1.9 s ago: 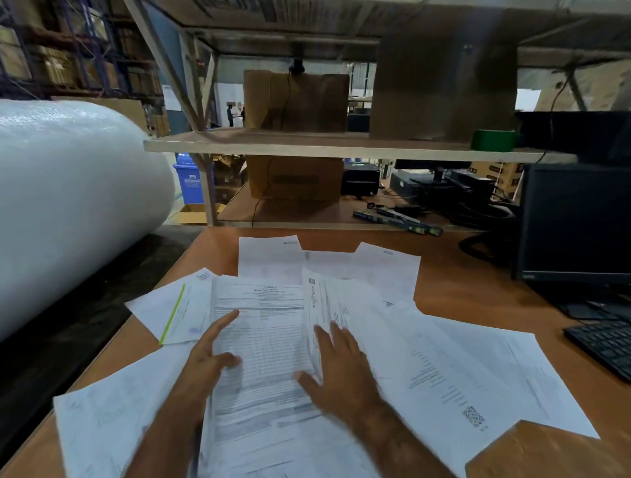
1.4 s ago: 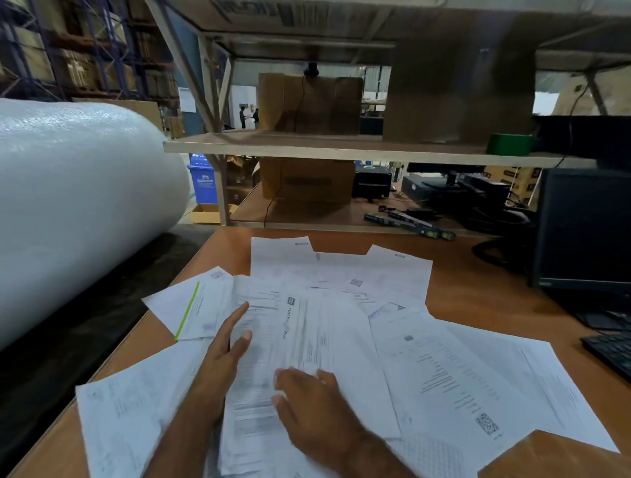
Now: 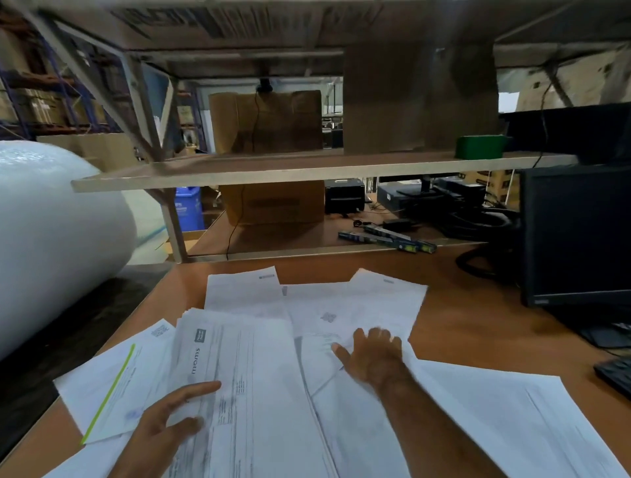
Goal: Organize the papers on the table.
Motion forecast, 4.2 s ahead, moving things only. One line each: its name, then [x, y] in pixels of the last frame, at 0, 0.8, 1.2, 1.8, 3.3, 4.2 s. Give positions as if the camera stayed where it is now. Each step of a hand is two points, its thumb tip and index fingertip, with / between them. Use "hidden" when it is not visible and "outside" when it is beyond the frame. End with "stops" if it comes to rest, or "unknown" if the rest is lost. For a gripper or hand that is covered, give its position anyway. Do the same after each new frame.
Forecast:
stack of printed papers: [246, 409] [250, 404] [260, 402] [266, 427] [245, 471] outside
form with dark moms logo: [251, 404] [255, 399] [263, 397] [274, 408] hidden hidden
sheet with corner QR code and small barcode: [375, 310] [355, 349] [359, 345] [351, 264] [248, 450] outside
sheet with centered QR code: [370, 424] [370, 424] [370, 424] [370, 424] [370, 424] [433, 444]
left hand: [207, 419]/[221, 391] [214, 412]/[229, 382] [223, 399]/[239, 371] [228, 409]/[244, 372] [221, 426]/[187, 361] [126, 472]/[144, 424]
right hand: [333, 340]/[361, 337] [322, 344]/[344, 325] [340, 348]/[357, 311] [385, 223]/[400, 202] [283, 416]/[293, 358] outside/[332, 398]

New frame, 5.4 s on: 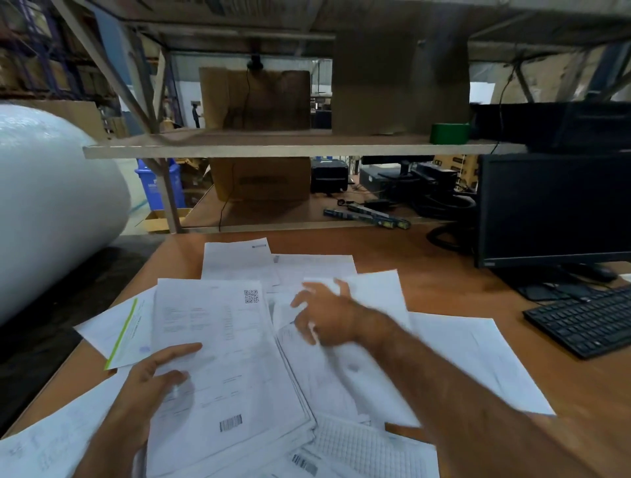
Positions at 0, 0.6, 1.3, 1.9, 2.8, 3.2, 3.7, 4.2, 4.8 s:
stack of printed papers: [222, 379] [226, 399] [239, 381] [223, 379] [193, 378] [206, 366] [190, 393] [221, 390] [225, 389]
sheet with corner QR code and small barcode: [219, 365] [208, 332] hidden hidden hidden hidden hidden hidden hidden
sheet with centered QR code: [370, 350] [271, 410] [228, 356] [224, 371] [187, 360] [202, 350] [185, 374] [213, 379] [208, 370]
invoice with QR code and barcode: [315, 370] [315, 370] [315, 370] [333, 366] [362, 349] [389, 325] [313, 403] [306, 396] [306, 347]
left hand: [188, 378]/[201, 350] [200, 346]/[200, 318] [184, 369]/[197, 337] [191, 376]/[199, 342] [161, 377]/[167, 343] [174, 367]/[181, 335] [169, 382]/[180, 349] [208, 380]/[219, 344] [206, 375]/[213, 338]
right hand: [319, 330]/[310, 338] [230, 401]/[234, 360] [271, 332]/[273, 301] [299, 364]/[302, 316] [356, 282]/[355, 286] [330, 283]/[319, 286] [312, 350]/[323, 319] [303, 368]/[323, 327] [327, 347]/[335, 297]

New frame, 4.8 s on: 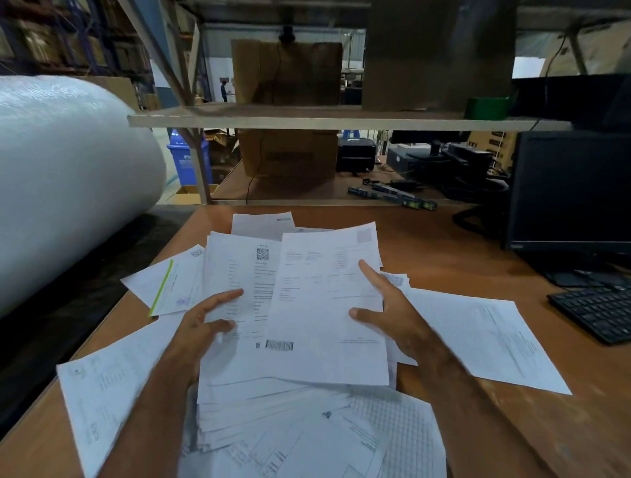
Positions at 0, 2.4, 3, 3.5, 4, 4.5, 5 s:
stack of printed papers: [251, 340] [221, 276] [226, 289] [240, 321] [244, 329] [251, 339] [242, 333]
invoice with QR code and barcode: [327, 306] [220, 270] [225, 283] [240, 305] [228, 317] [213, 325] [217, 322]
invoice with QR code and barcode: [263, 226] [253, 227] [293, 216] [342, 298] [304, 274] [283, 315] [275, 308]
left hand: [235, 326]/[241, 295] [189, 281]/[191, 291] [204, 300]/[207, 274] [212, 299]/[225, 275] [227, 314]/[235, 285] [220, 312]/[221, 281] [221, 313]/[222, 283]
right hand: [346, 310]/[356, 265] [264, 244]/[282, 237] [316, 239]/[312, 220] [355, 299]/[359, 292] [328, 292]/[332, 250] [317, 304]/[316, 265] [284, 269]/[261, 268]

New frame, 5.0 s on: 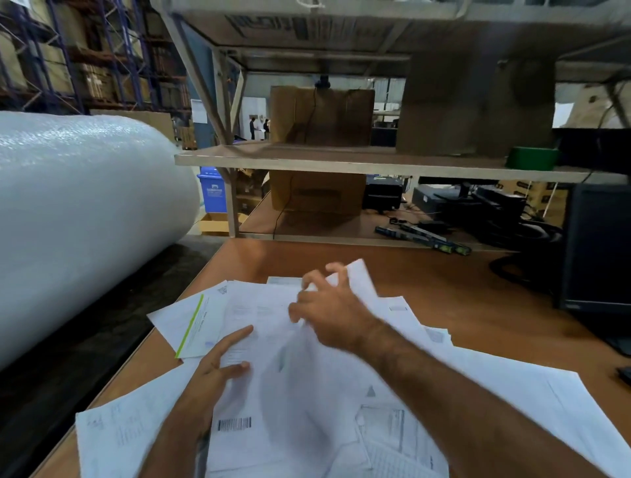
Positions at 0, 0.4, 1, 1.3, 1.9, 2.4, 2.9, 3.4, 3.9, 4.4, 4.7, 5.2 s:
stack of printed papers: [271, 389] [268, 395] [281, 379] [282, 379] [282, 379] [277, 385] [282, 398] [292, 397] [278, 376] [271, 371] [277, 381] [277, 379]
invoice with QR code and barcode: [246, 375] [263, 320] hidden hidden hidden hidden hidden hidden hidden hidden hidden hidden
invoice with QR code and barcode: [315, 370] [293, 409] [284, 375] [283, 375] [282, 375] [258, 374] [237, 412] [230, 420] hidden hidden hidden hidden
invoice with QR code and barcode: [399, 325] [399, 325] [393, 332] [382, 349] [418, 315] [341, 376] [313, 391] [325, 388] [291, 357] [283, 347] [290, 365] [299, 354]
densely printed ruled form: [286, 282] [286, 282] [286, 282] [286, 282] [286, 282] [286, 282] [286, 282] [286, 282] [286, 282] [369, 295] [382, 339] [387, 327]
left hand: [250, 363]/[254, 330] [247, 360]/[251, 330] [252, 363]/[216, 311] [251, 368]/[259, 332] [249, 373]/[260, 343] [251, 371]/[266, 340] [272, 365]/[262, 337] [264, 355]/[255, 328] [249, 368]/[252, 337] [238, 355]/[245, 348] [249, 375]/[253, 356] [245, 377]/[256, 361]
right hand: [321, 319]/[298, 318] [278, 378]/[299, 349] [326, 333]/[339, 301] [388, 345]/[418, 324] [437, 271]/[429, 273] [311, 354]/[298, 345] [315, 357]/[332, 326] [355, 346]/[370, 320] [337, 320]/[340, 306] [341, 338]/[356, 350] [372, 344]/[390, 325] [370, 354]/[387, 325]

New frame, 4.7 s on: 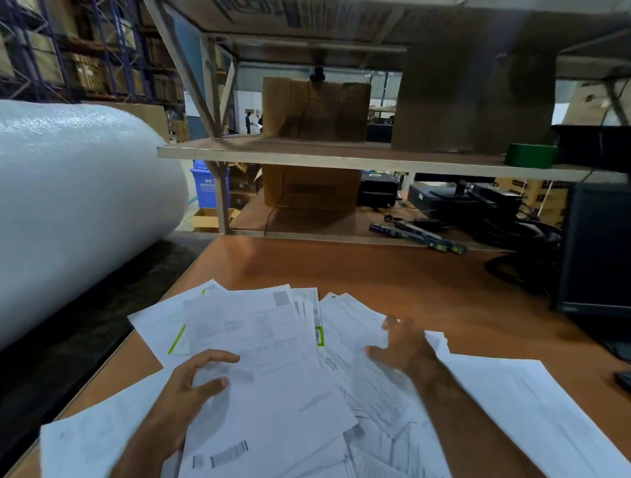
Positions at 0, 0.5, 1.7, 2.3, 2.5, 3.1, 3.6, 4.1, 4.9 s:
stack of printed papers: [261, 389] [262, 387] [254, 401] [249, 403] [256, 403] [244, 392] [210, 389] [226, 367] [278, 412]
invoice with QR code and barcode: [264, 386] [267, 386] [254, 395] [234, 403] [227, 404] hidden hidden hidden hidden
densely printed ruled form: [370, 360] [371, 357] [368, 379] [350, 401] [322, 411] [240, 388] [200, 382] [222, 369] hidden
letterhead with green logo and stripe: [313, 320] [313, 320] [313, 320] [313, 320] [313, 320] [313, 320] [291, 317] [361, 312] [284, 406]
left hand: [231, 383]/[236, 363] [228, 384]/[239, 368] [233, 388]/[240, 356] [222, 390]/[241, 357] [225, 388]/[237, 344] [202, 387]/[217, 358] [166, 395]/[181, 367] [187, 374]/[203, 342] [243, 368]/[232, 331]
right hand: [363, 349]/[383, 328] [361, 359]/[379, 328] [375, 351]/[396, 323] [364, 379]/[361, 341] [334, 402]/[339, 345] [281, 363]/[298, 321] [291, 335]/[318, 321] [398, 244]/[402, 237] [313, 356]/[316, 317]

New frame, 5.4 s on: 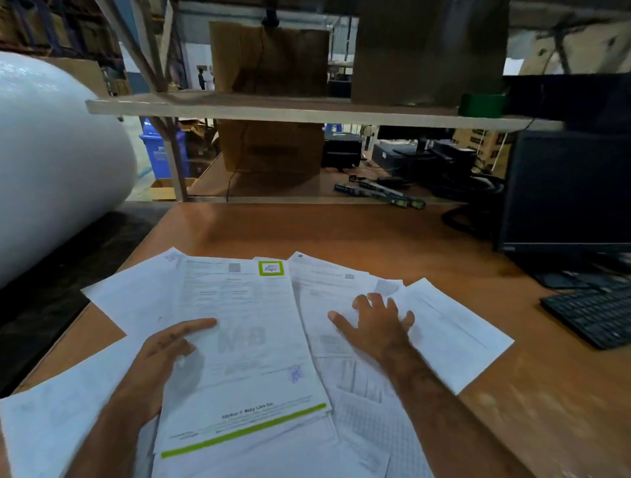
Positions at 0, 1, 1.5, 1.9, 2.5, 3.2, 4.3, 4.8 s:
stack of printed papers: [242, 365] [241, 357] [239, 346] [241, 343] [240, 358] [252, 367] [213, 353] [218, 359]
table sheet with round stamp: [444, 335] [389, 363] [377, 353] [388, 335] [387, 334] [225, 360] [213, 347] [215, 348]
printed form with small logo and purple stamp: [330, 291] [330, 291] [330, 291] [330, 291] [330, 291] [330, 291] [342, 312] [338, 315]
left hand: [193, 348]/[214, 325] [208, 348]/[216, 321] [207, 347]/[215, 323] [209, 346]/[217, 322] [206, 349]/[213, 322] [206, 318]/[194, 287] [175, 349]/[184, 325] [176, 351]/[186, 327]
right hand: [333, 313]/[352, 307] [326, 349]/[335, 317] [360, 327]/[379, 294] [373, 322]/[373, 301] [379, 324]/[370, 298] [280, 339]/[285, 294] [308, 315]/[325, 292] [362, 352]/[327, 347]

